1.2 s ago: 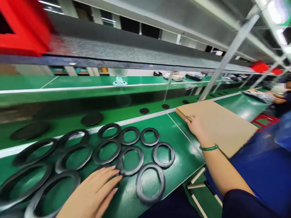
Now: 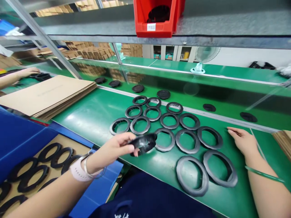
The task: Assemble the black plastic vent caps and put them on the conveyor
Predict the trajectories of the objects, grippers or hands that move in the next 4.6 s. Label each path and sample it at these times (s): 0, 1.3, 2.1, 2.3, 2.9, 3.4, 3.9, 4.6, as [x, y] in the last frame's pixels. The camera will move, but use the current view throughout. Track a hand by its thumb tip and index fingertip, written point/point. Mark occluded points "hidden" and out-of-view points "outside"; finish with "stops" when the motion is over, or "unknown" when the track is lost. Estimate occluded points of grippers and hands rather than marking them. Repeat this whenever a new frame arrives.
black plastic vent ring: [143, 144] [188, 135] [188, 136] [187, 135] stops
black plastic vent disc: [209, 108] [204, 107] [184, 140] [182, 140] [182, 141] [181, 139] [180, 138] [178, 138]
left hand: [138, 146]/[139, 148] [181, 128]/[184, 133] [187, 144]/[187, 132] [186, 144]/[187, 132] [184, 145]/[183, 137] [184, 147]/[182, 135] [184, 147]/[181, 134] [186, 148]/[182, 134]
right hand: [229, 130]/[227, 129] [205, 103]/[205, 104] [191, 139]/[189, 136] [192, 138]/[190, 136] [198, 142]/[194, 139] [195, 140]/[192, 139] [194, 139]/[190, 139] [194, 140]/[191, 142]

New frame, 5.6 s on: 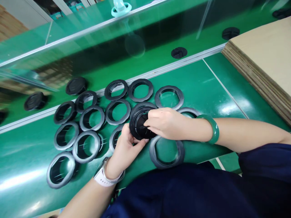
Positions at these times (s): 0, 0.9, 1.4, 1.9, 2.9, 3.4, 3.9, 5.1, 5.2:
black plastic vent ring: [144, 122] [144, 125] [144, 125] [145, 126] [144, 133] [145, 133] [142, 131] [156, 87] [155, 88]
black plastic vent ring: [167, 150] [167, 150] [167, 150] [167, 150] [167, 150] [167, 150] [167, 150] [163, 149] [160, 151]
black plastic vent disc: [144, 125] [145, 126] [145, 126] [145, 127] [144, 135] [145, 135] [142, 132] [156, 87] [155, 88]
left hand: [148, 138]/[139, 125] [149, 139]/[140, 126] [149, 139]/[139, 127] [149, 140]/[140, 127] [145, 141]/[134, 124] [143, 137]/[136, 126] [139, 135]/[132, 124] [174, 185]/[173, 158] [175, 185]/[171, 157]
right hand: [149, 125]/[148, 126] [151, 126]/[151, 127] [151, 126]/[148, 126] [149, 127]/[142, 120] [144, 122]/[150, 118] [144, 122]/[151, 118] [145, 138]/[142, 121] [160, 78]/[158, 77] [162, 79]/[159, 80]

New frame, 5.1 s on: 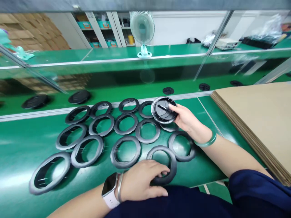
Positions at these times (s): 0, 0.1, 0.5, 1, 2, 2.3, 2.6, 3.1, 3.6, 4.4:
black plastic vent ring: [164, 110] [163, 111] [141, 83] [134, 92] stops
black plastic vent ring: [161, 165] [157, 167] [153, 168] [160, 158] [152, 149] [151, 149] [150, 149] [150, 150] [150, 149] [152, 154]
black plastic vent disc: [164, 110] [163, 111] [141, 83] [134, 92] stops
black plastic vent disc: [168, 91] [168, 91] [168, 91] [166, 91] [152, 145] [151, 148] [150, 149] [151, 150] [151, 149] [152, 156]
left hand: [168, 200]/[170, 173] [169, 202]/[167, 174] [160, 192]/[159, 179] [151, 178]/[157, 167] [154, 164]/[149, 149] [153, 163]/[148, 148] [153, 163]/[147, 148] [153, 163]/[148, 150] [154, 164]/[146, 150] [151, 157]/[147, 146]
right hand: [168, 105]/[167, 104] [169, 106]/[167, 106] [144, 89]/[144, 85] [164, 91]/[163, 89] [154, 149]/[153, 149] [155, 152]/[154, 154] [154, 151]/[154, 153] [156, 151]/[152, 147] [156, 152]/[149, 145] [154, 146]/[156, 143]

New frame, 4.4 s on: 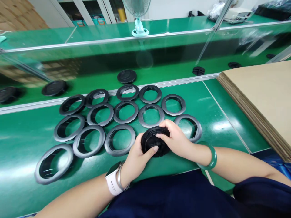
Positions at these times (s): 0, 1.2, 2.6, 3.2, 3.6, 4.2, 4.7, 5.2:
black plastic vent ring: [156, 142] [157, 150] [152, 67] [149, 71] stops
black plastic vent ring: [151, 116] [151, 116] [162, 143] [163, 141] [163, 142] [159, 139] [156, 136] [155, 136]
black plastic vent disc: [156, 144] [157, 151] [152, 68] [149, 71] stops
black plastic vent disc: [199, 71] [199, 71] [199, 71] [192, 69] [189, 70] [185, 75] [156, 134] [158, 134]
left hand: [156, 145]/[151, 134] [156, 149]/[154, 142] [156, 152]/[154, 145] [160, 154]/[157, 142] [159, 155]/[157, 143] [156, 154]/[154, 144] [158, 150]/[152, 135] [159, 149]/[152, 134]
right hand: [158, 133]/[160, 131] [160, 152]/[156, 140] [160, 75]/[158, 73] [194, 72]/[189, 71] [188, 72]/[189, 72] [186, 73]/[186, 75] [159, 136]/[157, 135] [162, 136]/[160, 139]

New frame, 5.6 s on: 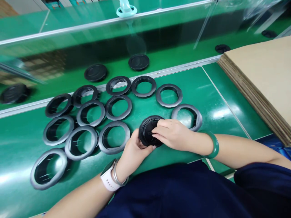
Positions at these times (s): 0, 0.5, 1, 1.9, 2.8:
black plastic vent ring: [152, 131] [153, 132] [150, 131] [152, 137] [153, 140]
black plastic vent disc: [153, 132] [153, 132] [150, 132] [152, 139] [152, 143]
left hand: [156, 146]/[148, 132] [156, 146]/[147, 134] [156, 145]/[144, 131] [151, 140]/[146, 131] [150, 142]/[147, 137]
right hand: [154, 135]/[155, 134] [156, 134]/[150, 127] [157, 126]/[151, 114] [153, 128]/[157, 126] [155, 141]/[153, 131]

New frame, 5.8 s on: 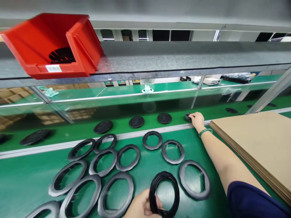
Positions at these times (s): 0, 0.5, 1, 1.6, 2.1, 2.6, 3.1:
black plastic vent ring: [164, 195] [158, 191] [157, 188] [158, 189] stops
black plastic vent disc: [189, 117] [158, 188] [159, 187] [160, 188] [161, 187] [162, 188] [160, 190]
left hand: outside/[158, 206] [161, 212]/[156, 189] [162, 211]/[154, 184] [162, 211]/[154, 185] [162, 212]/[154, 190] [163, 211]/[154, 190] [163, 208]/[153, 183]
right hand: [190, 115]/[189, 117] [164, 181]/[160, 180] [162, 194]/[159, 193] [162, 192]/[160, 192] [164, 192]/[159, 188] [164, 193]/[156, 183] [164, 176]/[162, 174]

